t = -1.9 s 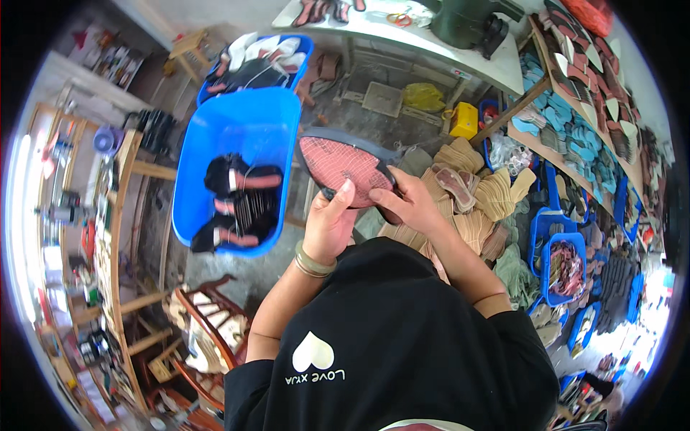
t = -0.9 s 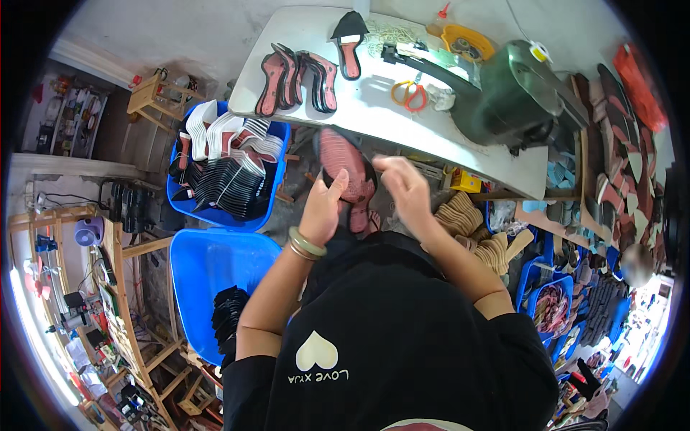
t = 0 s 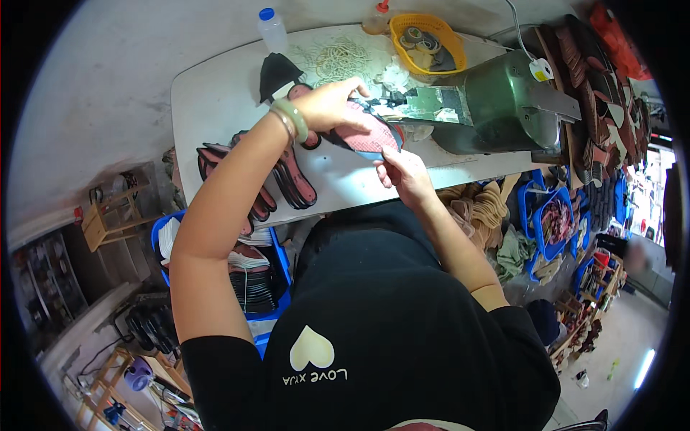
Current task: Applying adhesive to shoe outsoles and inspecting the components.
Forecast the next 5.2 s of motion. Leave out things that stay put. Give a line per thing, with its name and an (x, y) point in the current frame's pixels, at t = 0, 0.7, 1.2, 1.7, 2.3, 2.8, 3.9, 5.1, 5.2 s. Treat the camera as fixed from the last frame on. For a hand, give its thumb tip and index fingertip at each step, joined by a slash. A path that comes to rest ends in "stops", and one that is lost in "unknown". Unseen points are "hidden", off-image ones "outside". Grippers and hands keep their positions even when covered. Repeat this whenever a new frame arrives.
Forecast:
pink pointed shoe sole with black edging: (363, 131) (382, 104) (370, 91) (371, 107) (380, 131) (365, 121) (364, 189) stops
pink pointed shoe sole with black edging: (293, 175) (293, 175) (293, 175) (293, 175) (293, 175) (293, 175) (275, 154) (324, 144) (324, 142)
left hand: (367, 128)/(365, 99) (373, 108)/(376, 96) (362, 95)/(365, 88) (353, 111)/(351, 103) (373, 121)/(358, 103) (369, 93)/(344, 87) (274, 178)/(276, 171) (330, 154)/(343, 153) (330, 151)/(341, 151)
right hand: (386, 150)/(375, 163) (387, 135)/(372, 145) (375, 117)/(373, 132) (381, 117)/(376, 132) (356, 173)/(350, 169) (375, 145)/(374, 151) (284, 173)/(298, 155) (365, 139)/(362, 127) (357, 148)/(360, 130)

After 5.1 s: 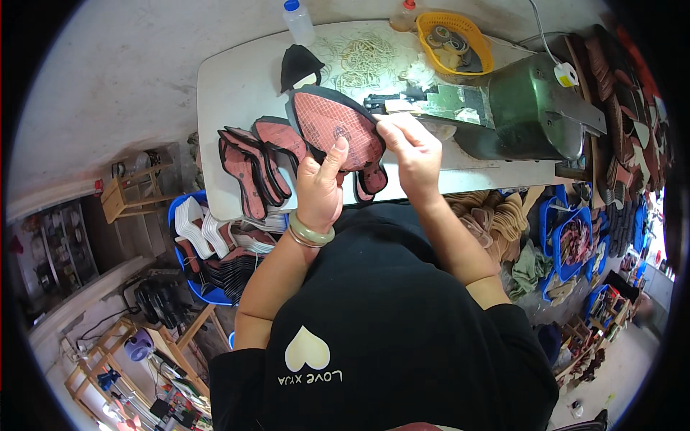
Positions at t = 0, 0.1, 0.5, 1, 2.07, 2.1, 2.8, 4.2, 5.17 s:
pink pointed shoe sole with black edging: (336, 131) (339, 128) (377, 151) (397, 111) (380, 98) (380, 100) (394, 125) (326, 158) (351, 183)
pink pointed shoe sole with black edging: (282, 140) (282, 140) (282, 140) (282, 140) (282, 140) (282, 140) (282, 140) (288, 144) (359, 113)
left hand: (343, 142)/(356, 143) (343, 140)/(355, 140) (368, 151)/(362, 149) (399, 116)/(397, 92) (375, 100)/(372, 91) (375, 100)/(372, 91) (394, 112)/(376, 95) (306, 157)/(296, 160) (286, 129)/(312, 127)
right hand: (380, 131)/(377, 119) (372, 139)/(375, 121) (407, 139)/(395, 137) (408, 138)/(394, 149) (401, 108)/(391, 124) (402, 109)/(392, 125) (383, 161)/(378, 157) (329, 175)/(331, 163) (388, 136)/(384, 118)

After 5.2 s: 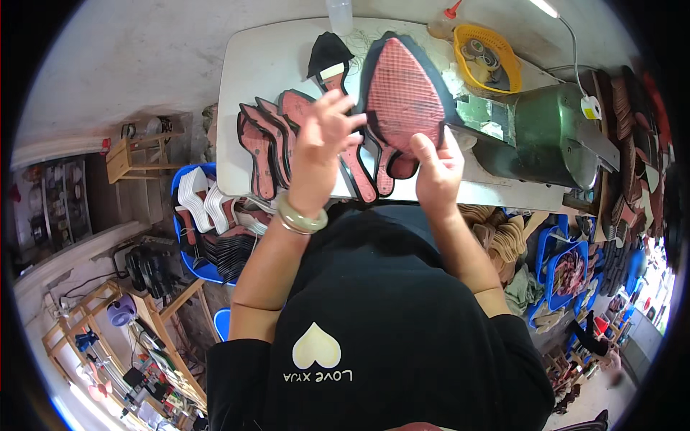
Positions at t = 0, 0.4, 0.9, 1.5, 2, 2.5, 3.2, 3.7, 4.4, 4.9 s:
pink pointed shoe sole with black edging: (404, 102) (418, 105) (406, 112) (389, 118) (409, 138) (419, 101) (406, 96) (408, 116) (412, 121) (383, 122)
left hand: (320, 108)/(345, 112) (343, 112)/(377, 122) (381, 122)/(388, 129) (383, 127)/(395, 125) (408, 132)/(402, 116) (425, 98)/(431, 86) (404, 92)/(406, 82) (405, 112)/(396, 98) (419, 107)/(397, 88) (375, 101)/(378, 91)
right hand: (418, 134)/(416, 117) (429, 138)/(422, 116) (417, 143)/(413, 123) (399, 149)/(417, 124) (422, 145)/(415, 162) (429, 126)/(414, 134) (429, 107)/(417, 123) (433, 118)/(424, 130) (410, 149)/(404, 149) (393, 165)/(389, 151)

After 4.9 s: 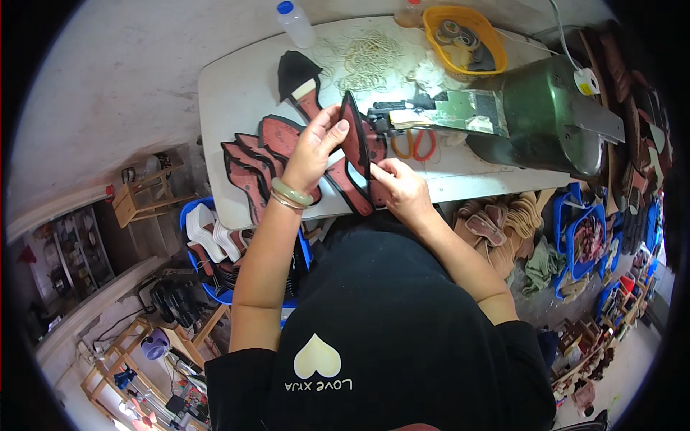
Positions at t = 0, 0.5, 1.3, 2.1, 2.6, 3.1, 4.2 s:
pink pointed shoe sole with black edging: (357, 140) (338, 160) (345, 135) stops
pink pointed shoe sole with black edging: (280, 138) (280, 138) (266, 157) (303, 165) (316, 164) (373, 162) (377, 101)
left hand: (345, 120)/(347, 105) (314, 178)/(305, 167) (291, 203)/(282, 194) (258, 167)/(297, 162) (313, 170)/(329, 158) (368, 159)/(369, 150) (381, 93)/(378, 88)
right hand: (378, 179)/(371, 166) (371, 181)/(373, 158) (296, 178)/(303, 155) (326, 201)/(322, 168) (360, 165)/(358, 143) (412, 156)/(408, 146) (404, 116)/(397, 133)

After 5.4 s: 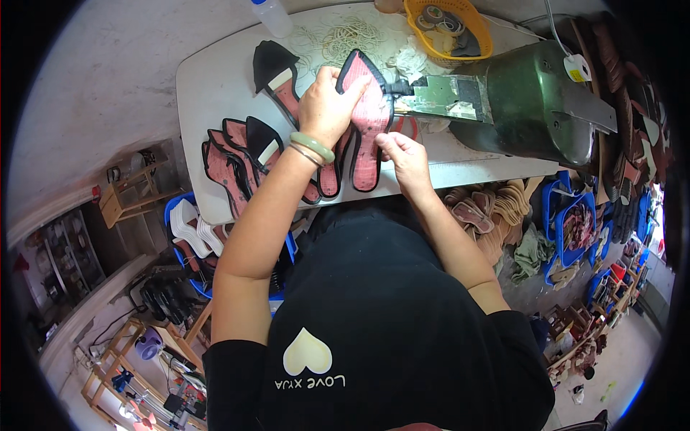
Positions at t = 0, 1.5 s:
pink pointed shoe sole with black edging: (367, 113) (311, 194)
pink pointed shoe sole with black edging: (270, 151) (277, 129)
left hand: (368, 83)/(339, 77) (268, 156)/(241, 126)
right hand: (377, 140)/(375, 148) (320, 139)/(306, 126)

